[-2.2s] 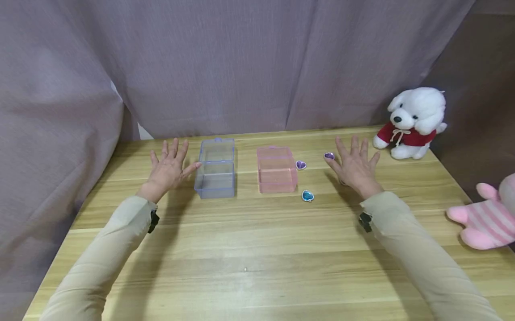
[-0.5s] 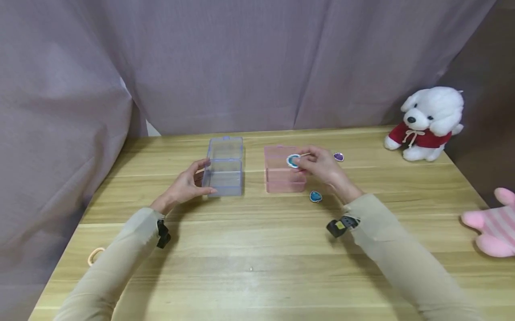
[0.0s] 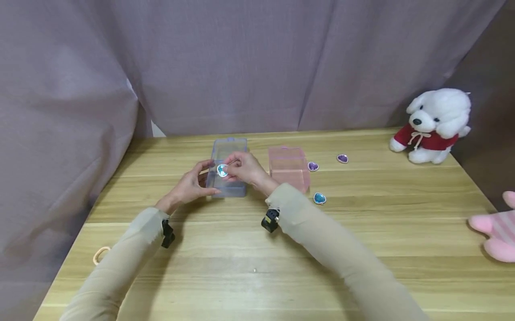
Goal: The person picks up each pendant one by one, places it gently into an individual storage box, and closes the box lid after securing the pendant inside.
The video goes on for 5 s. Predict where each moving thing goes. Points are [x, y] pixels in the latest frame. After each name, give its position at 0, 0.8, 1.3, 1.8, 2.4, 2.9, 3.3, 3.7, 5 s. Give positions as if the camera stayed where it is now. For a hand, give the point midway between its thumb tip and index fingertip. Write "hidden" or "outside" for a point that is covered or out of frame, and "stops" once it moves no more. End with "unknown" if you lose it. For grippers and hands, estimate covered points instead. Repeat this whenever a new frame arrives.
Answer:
blue heart pendant: [223, 170] [215, 185] [218, 192] stops
blue heart pendant: [319, 198] [319, 198] [319, 198] [319, 198] [319, 198] [319, 200] [325, 204] [280, 173] [216, 175]
right hand: [233, 168] [226, 183] [230, 185] [232, 171] [330, 181] [327, 199] [330, 202] [290, 172] [225, 174]

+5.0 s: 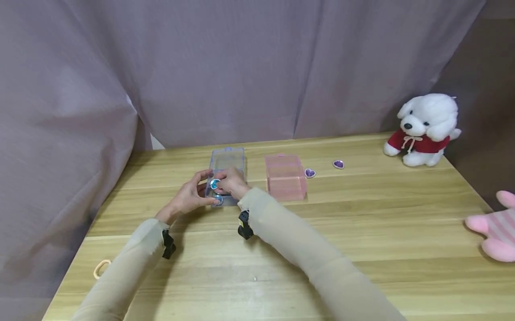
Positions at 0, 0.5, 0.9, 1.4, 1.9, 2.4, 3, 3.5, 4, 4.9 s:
purple heart pendant: [339, 164] [339, 164] [339, 164] [339, 164] [339, 164] [338, 164] [338, 164] [338, 165] [339, 164] [283, 176]
left hand: [225, 185] [225, 185] [225, 185] [225, 185] [222, 184] [265, 180] [284, 180] stops
right hand: [224, 183] [226, 186] [229, 188] [228, 185] [240, 173] [325, 149] [349, 160] [347, 163] [348, 164] [294, 174]

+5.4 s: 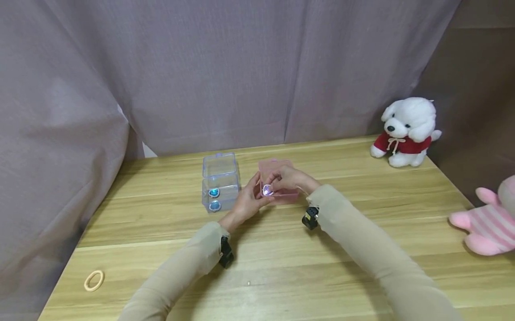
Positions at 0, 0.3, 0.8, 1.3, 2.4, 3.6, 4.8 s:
purple heart pendant: [299, 176] [299, 176] [299, 176] hidden [300, 176] [301, 161] [268, 182]
right hand: [278, 189] [278, 192] [277, 194] [285, 176] [310, 177] [310, 160] [279, 180]

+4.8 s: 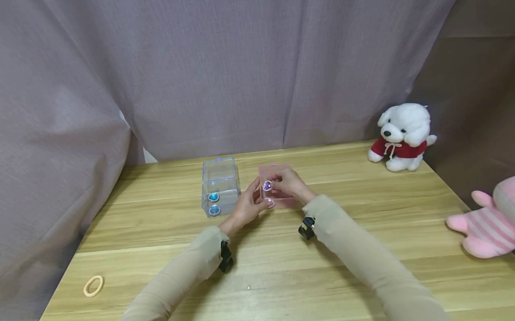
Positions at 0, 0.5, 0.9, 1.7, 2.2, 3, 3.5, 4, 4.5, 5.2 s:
left hand: [275, 189] [275, 190] [275, 189] [275, 189] [275, 189] [275, 189] [276, 190] [272, 185] [272, 186] [244, 176]
right hand: [278, 184] [277, 188] [278, 188] [279, 187] [300, 166] [305, 159] [304, 183] [304, 185] [303, 186] [300, 160]

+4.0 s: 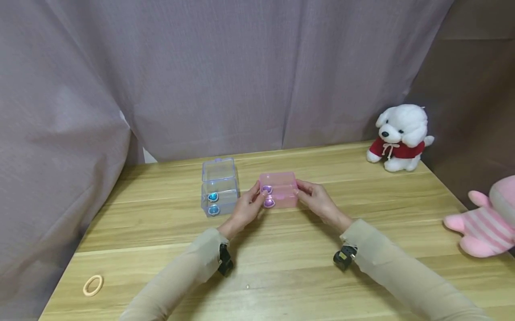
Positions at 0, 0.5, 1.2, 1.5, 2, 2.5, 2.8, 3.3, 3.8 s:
left hand: [271, 185] [272, 186] [243, 176] [213, 188] [218, 199] stops
right hand: [303, 185] [302, 186] [299, 160] [262, 155] [247, 163] [241, 156] [242, 168] [244, 190] unknown

